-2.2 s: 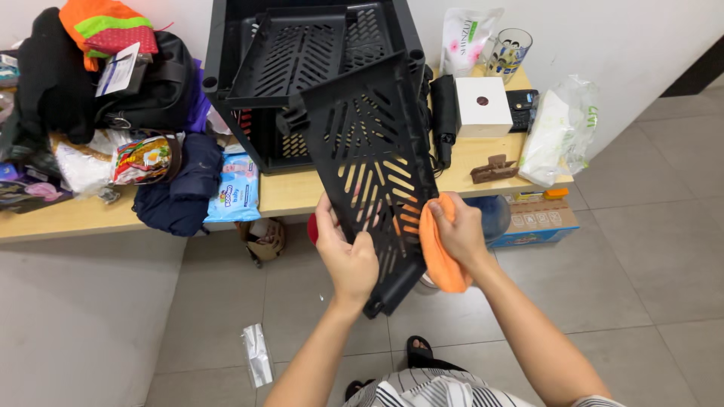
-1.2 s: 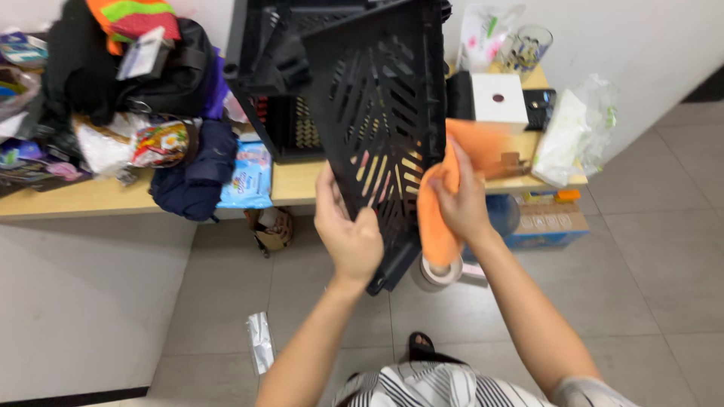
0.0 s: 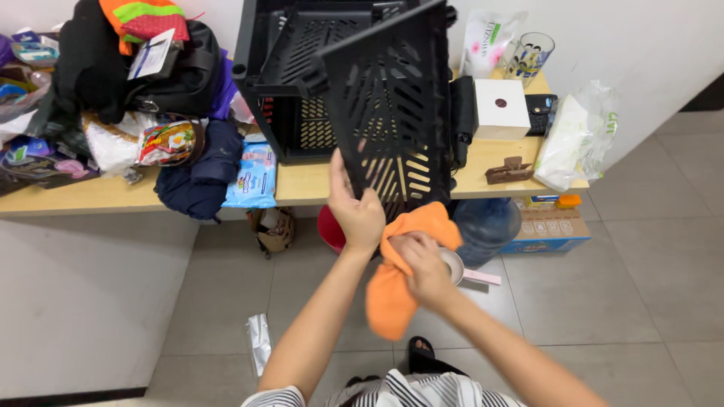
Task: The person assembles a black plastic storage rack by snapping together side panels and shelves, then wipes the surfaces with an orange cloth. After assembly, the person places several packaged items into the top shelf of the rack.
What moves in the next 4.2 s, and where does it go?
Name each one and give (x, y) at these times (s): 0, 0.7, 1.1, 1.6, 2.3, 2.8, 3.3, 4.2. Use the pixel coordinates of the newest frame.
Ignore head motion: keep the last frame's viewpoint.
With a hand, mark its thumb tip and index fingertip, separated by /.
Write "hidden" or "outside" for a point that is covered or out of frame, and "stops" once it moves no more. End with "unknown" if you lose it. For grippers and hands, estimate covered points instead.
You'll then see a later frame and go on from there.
black slotted side panel: (390, 113) (449, 130) (406, 127) (390, 188) (340, 174) (268, 169) (304, 94) outside
orange cloth: (402, 266) (369, 177) (383, 194) (412, 129) (436, 206) (467, 229) (425, 240) (483, 117)
left hand: (366, 191)/(347, 143) (390, 208)/(381, 173) (389, 205)/(369, 180) (362, 221)/(365, 188) (320, 220)/(304, 188) (301, 230)/(249, 212) (377, 183)/(310, 167) (304, 59)/(289, 0)
right hand: (407, 264)/(393, 244) (388, 185)/(377, 175) (416, 214)/(402, 200) (436, 138)/(429, 112) (434, 168)/(422, 166) (485, 211)/(473, 201) (412, 202)/(408, 191) (435, 60)/(429, 38)

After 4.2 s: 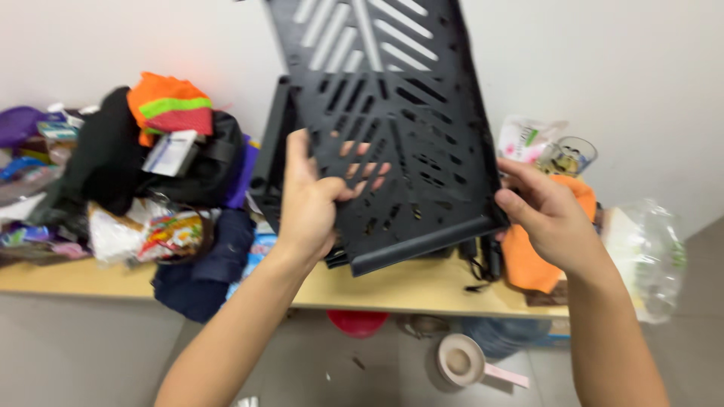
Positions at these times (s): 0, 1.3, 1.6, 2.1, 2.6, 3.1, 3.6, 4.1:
black slotted side panel: (382, 113) (572, 8) (569, 28) (539, 44) (533, 47) (523, 49) (526, 59) (531, 64)
right hand: (499, 194)/(489, 162) (629, 47)/outside (600, 48)/(624, 17) (560, 65)/(574, 41) (559, 68)/(575, 42) (536, 79)/(556, 57) (504, 134)/(528, 122) (510, 143)/(534, 119)

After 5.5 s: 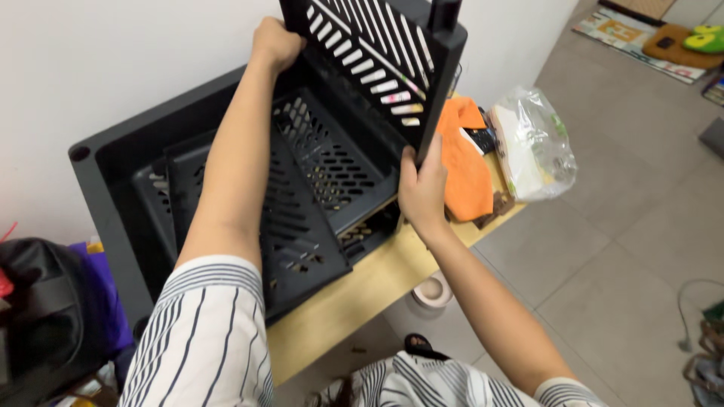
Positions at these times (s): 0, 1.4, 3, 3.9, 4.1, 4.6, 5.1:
black slotted side panel: (373, 57) (379, 31) (367, 38) (362, 53) (361, 45) (369, 56) (363, 58)
left hand: (302, 43)/(293, 39) (300, 36)/(301, 34) (301, 32)/(301, 33) (305, 142)/(273, 110) (321, 83)/(281, 65) (328, 75)/(286, 57) (328, 74)/(284, 54)
right hand: (409, 148)/(417, 135) (417, 134)/(434, 117) (357, 40)/(362, 2) outside outside outside outside

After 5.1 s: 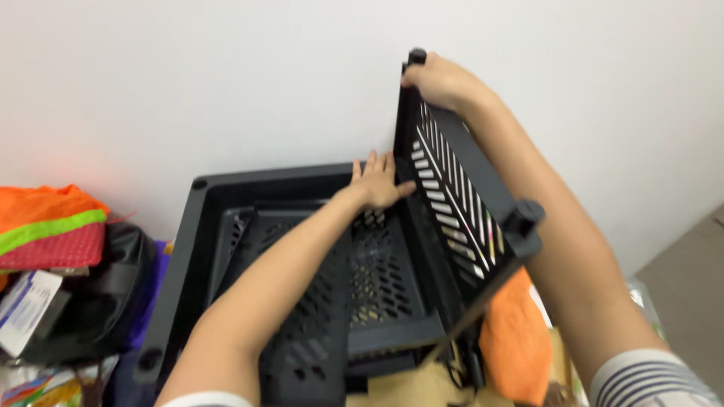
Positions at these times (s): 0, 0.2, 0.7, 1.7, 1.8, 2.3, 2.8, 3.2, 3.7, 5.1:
black slotted side panel: (452, 187) (444, 190) (442, 176) (475, 228) stops
black slotted side panel: (300, 305) (300, 305) (300, 305) (300, 305) (304, 304) (266, 306) outside outside outside outside
orange cloth: (516, 337) (516, 337) (516, 337) (516, 337) (516, 337) (512, 322) (674, 405) outside outside outside
left hand: (414, 185)/(387, 150) (414, 163)/(386, 112) (510, 255)/(508, 171) (288, 240)/(271, 229) (267, 261)/(261, 251) (214, 239)/(216, 233) outside/(137, 405) outside outside outside
right hand: (408, 76)/(407, 74) (478, 34)/(454, 26) (528, 222)/(499, 208) (570, 276)/(587, 235) (604, 275)/(622, 247) (493, 302)/(520, 255) (672, 268)/(685, 256) outside outside outside

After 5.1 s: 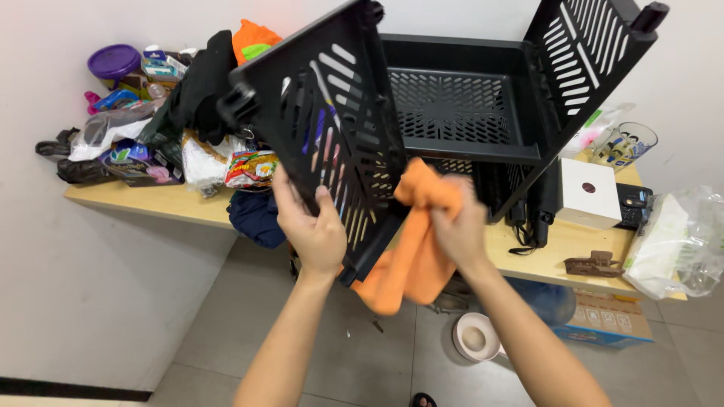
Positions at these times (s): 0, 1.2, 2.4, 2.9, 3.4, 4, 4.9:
black slotted side panel: (334, 141) (398, 142) (321, 181) (326, 165) (259, 157) (371, 142) (343, 37)
orange cloth: (416, 237) (366, 181) (406, 195) (438, 201) (464, 262) (585, 170) (585, 170)
left hand: (322, 188)/(294, 153) (369, 196)/(336, 163) (274, 172)/(273, 164) (290, 186)/(289, 179) (221, 203)/(245, 184) (320, 186)/(329, 177) (299, 123)/(290, 84)
right hand: (431, 201)/(436, 180) (356, 168)/(351, 129) (380, 172)/(377, 142) (453, 193)/(472, 172) (501, 235)/(495, 224) (557, 201)/(550, 174) outside

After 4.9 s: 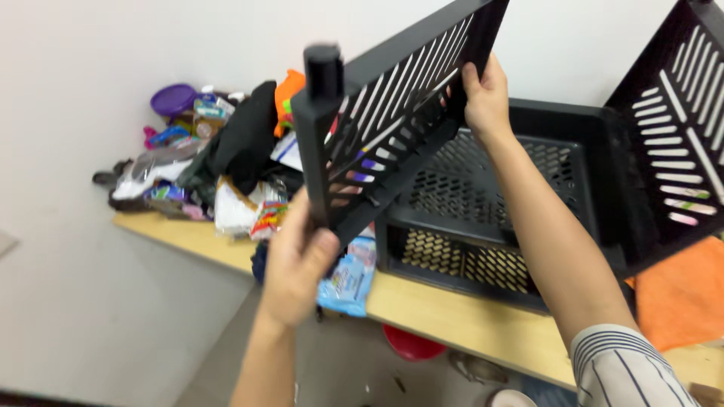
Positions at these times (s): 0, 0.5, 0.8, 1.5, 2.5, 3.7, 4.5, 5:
black slotted side panel: (396, 124) (390, 91) (399, 88) (396, 89) (397, 93) (400, 101) (390, 109) (400, 108)
left hand: (329, 234)/(327, 179) (364, 173)/(342, 139) (393, 169)/(368, 138) (394, 168)/(370, 129) (393, 174)/(367, 143) (396, 171)/(373, 142) (391, 181)/(369, 151) (389, 183)/(368, 157)
right hand: (467, 61)/(460, 53) (433, 54)/(442, 34) (422, 50)/(423, 49) (420, 57)/(420, 58) (423, 68)/(426, 62) (429, 72)/(436, 69) unknown

